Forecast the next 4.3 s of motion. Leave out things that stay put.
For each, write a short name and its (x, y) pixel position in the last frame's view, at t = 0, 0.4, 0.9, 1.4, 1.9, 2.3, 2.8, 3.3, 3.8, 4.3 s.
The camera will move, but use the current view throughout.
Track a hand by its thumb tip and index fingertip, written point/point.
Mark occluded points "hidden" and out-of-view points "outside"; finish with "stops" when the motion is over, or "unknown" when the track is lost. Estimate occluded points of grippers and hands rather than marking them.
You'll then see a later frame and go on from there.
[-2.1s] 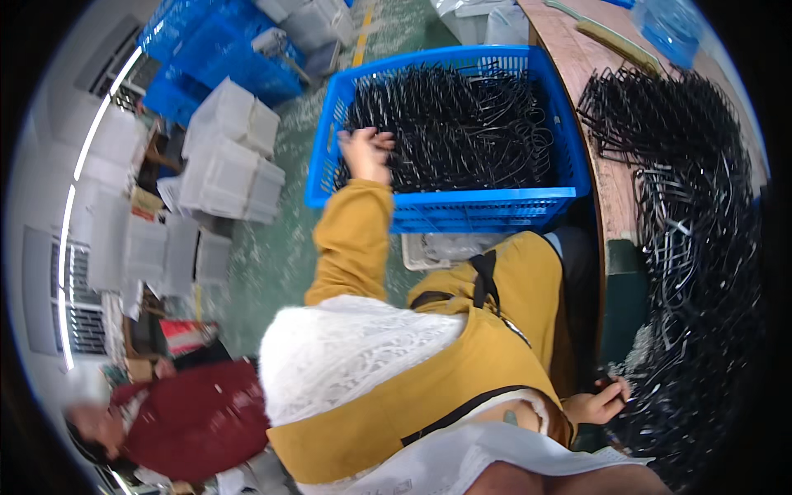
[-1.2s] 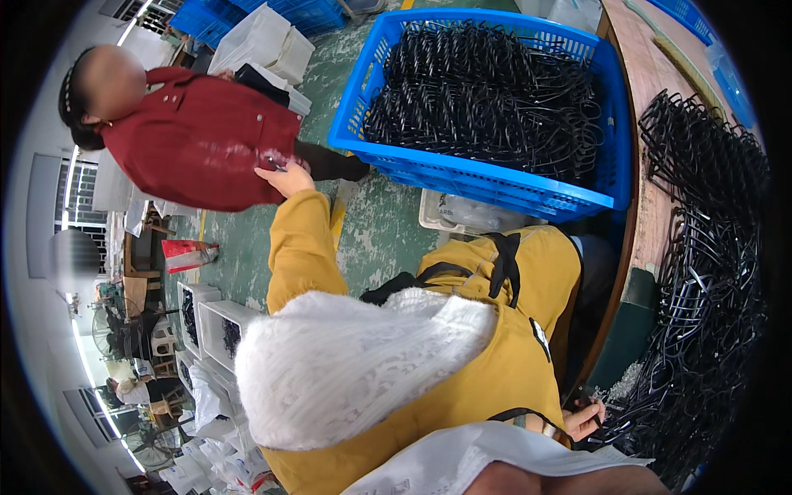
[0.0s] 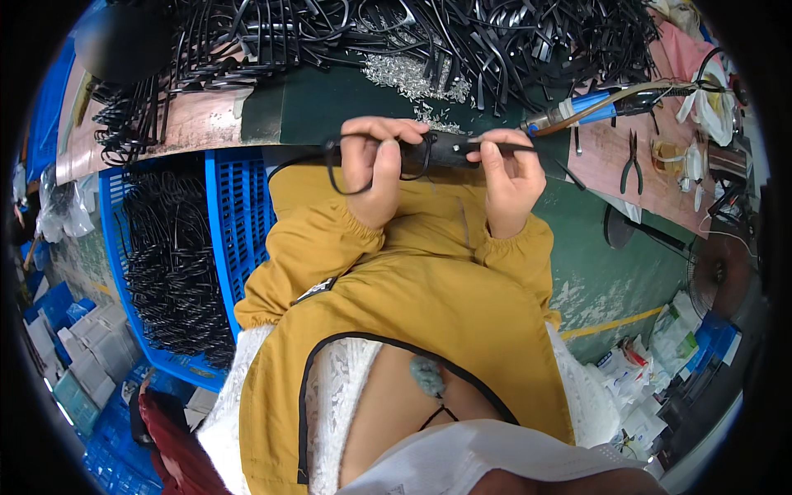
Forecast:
black eyeglass frame: (379, 153) (396, 193) (429, 180) (431, 177) (390, 143) (345, 149) (339, 144) (419, 213) stops
black temple arm: (526, 148) (509, 129) (501, 129) (481, 109) (460, 134) (439, 164) (412, 203) (397, 287) (425, 296) (406, 290)
black temple arm: hidden hidden hidden hidden hidden hidden (480, 132) (528, 152) (492, 134) (488, 124)
left hand: (393, 135)/(387, 123) (434, 201)/(409, 159) (447, 199)/(431, 169) (452, 178)/(432, 162) (399, 138)/(378, 113) (327, 111)/(366, 114) (308, 108)/(368, 114) (431, 183)/(457, 192) (438, 185)/(457, 177) (435, 186)/(456, 176)
right hand: (478, 137)/(477, 132) (466, 128)/(466, 121) (476, 120)/(476, 117) (477, 105)/(475, 102) (460, 136)/(454, 114) (357, 41)/(369, 32) (455, 159)/(458, 146) (486, 146)/(480, 147) (457, 137)/(457, 131) (457, 136)/(456, 131)

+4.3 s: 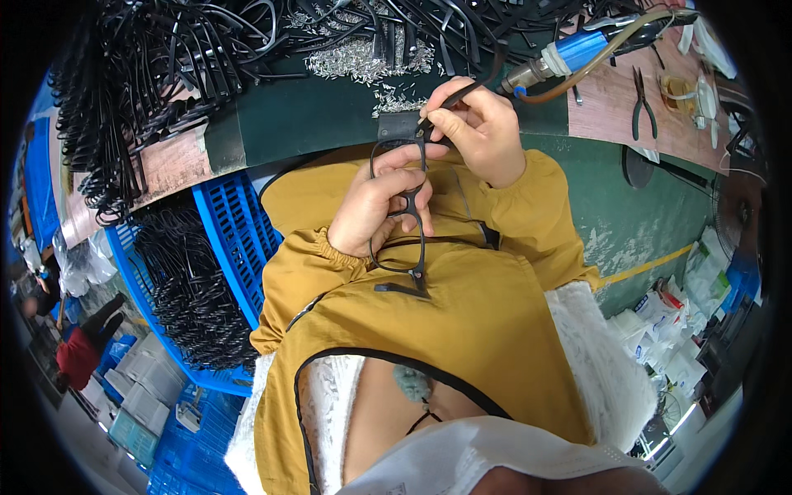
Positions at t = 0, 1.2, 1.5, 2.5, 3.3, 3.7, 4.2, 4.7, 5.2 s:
black eyeglass frame: (408, 202) (407, 198) (411, 171) (400, 161) (428, 201) (425, 201) (429, 204) (381, 178) (393, 199)
black temple arm: (406, 290) (419, 282) (452, 293) (447, 282) (314, 234) (313, 238) (320, 242) (443, 268) (446, 300)
black temple arm: (464, 92) (419, 100) (436, 80) (392, 66) (381, 94) (378, 101) (381, 96) (487, 170) (476, 176)
blue and black electric screwdriver: (579, 51) (579, 51) (580, 49) (551, 50) (562, 57) (553, 99) (552, 79) (544, 27) (510, 42)
left hand: (417, 173)/(441, 155) (413, 157)/(438, 146) (410, 117)/(418, 87) (403, 115)/(415, 94) (436, 150)/(448, 149) (435, 155)/(453, 153) (436, 154)/(455, 158) (411, 160)/(412, 139) (414, 177)/(418, 167)
right hand: (430, 113)/(428, 107) (456, 112)/(450, 100) (626, 64)/(612, 32) (561, 20)/(533, 11) (549, 49)/(534, 18) (501, 86)/(522, 59) (510, 62)/(518, 51) (493, 9)/(497, 10) (465, 41)/(471, 34)

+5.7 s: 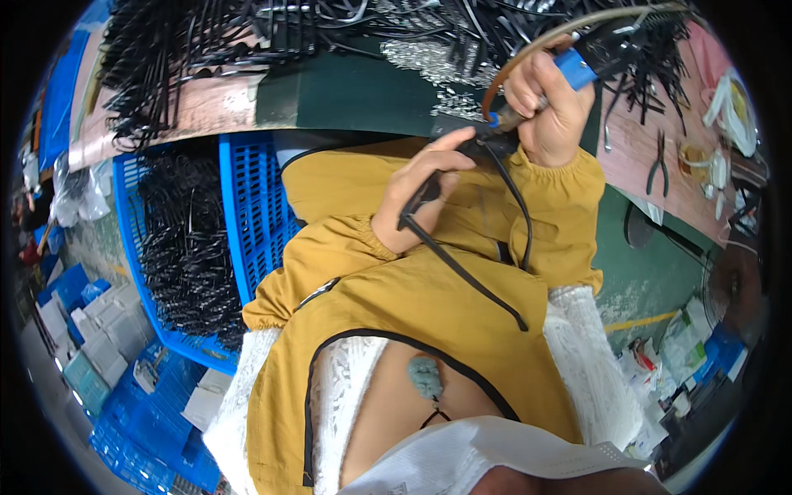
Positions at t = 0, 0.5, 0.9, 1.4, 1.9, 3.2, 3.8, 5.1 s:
black temple arm: (474, 282) (463, 279) (458, 287) (453, 287) (457, 288) (465, 288) (481, 265) hidden
black temple arm: (516, 193) (518, 201) (515, 198) (510, 200) (513, 201) (514, 179) (528, 181) hidden
blue and black electric screwdriver: (573, 69) (578, 78) (581, 81) (569, 69) (571, 69) (578, 75) (589, 117) (646, 106)
left hand: (455, 172)/(467, 165) (457, 175)/(463, 161) (455, 172)/(461, 163) (454, 171)/(459, 163) (451, 175)/(459, 163) (450, 178)/(457, 171) (456, 172)/(460, 173) (60, 225)/(54, 179)
right hand: (541, 57)/(547, 44) (541, 61)/(542, 46) (555, 46)/(561, 38) (537, 31)/(546, 28) (540, 27)/(545, 18) (550, 42)/(554, 35) (575, 111)/(565, 87) (538, 128)/(542, 122)

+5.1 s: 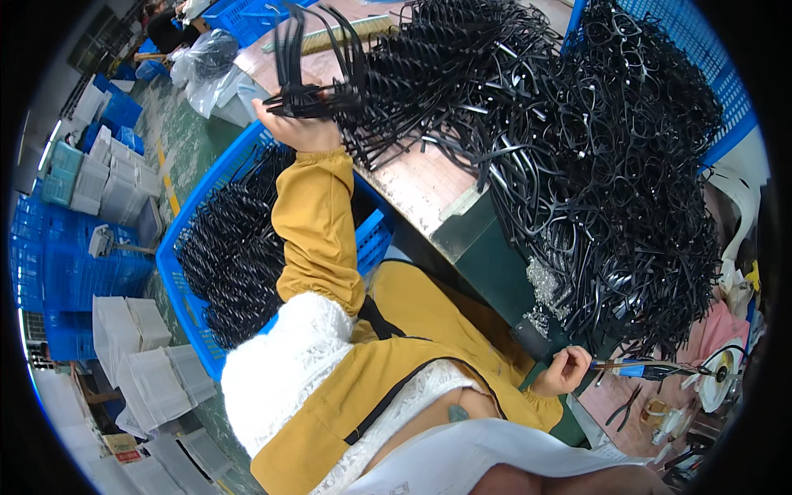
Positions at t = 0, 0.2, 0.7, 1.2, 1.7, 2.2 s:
bunch of assembled black eyeglass frames: (316, 87) (330, 31) outside (483, 4) (485, 8) hidden
left hand: (247, 114)/(290, 88) (263, 50)/(299, 28) outside outside outside (596, 113)/(613, 104)

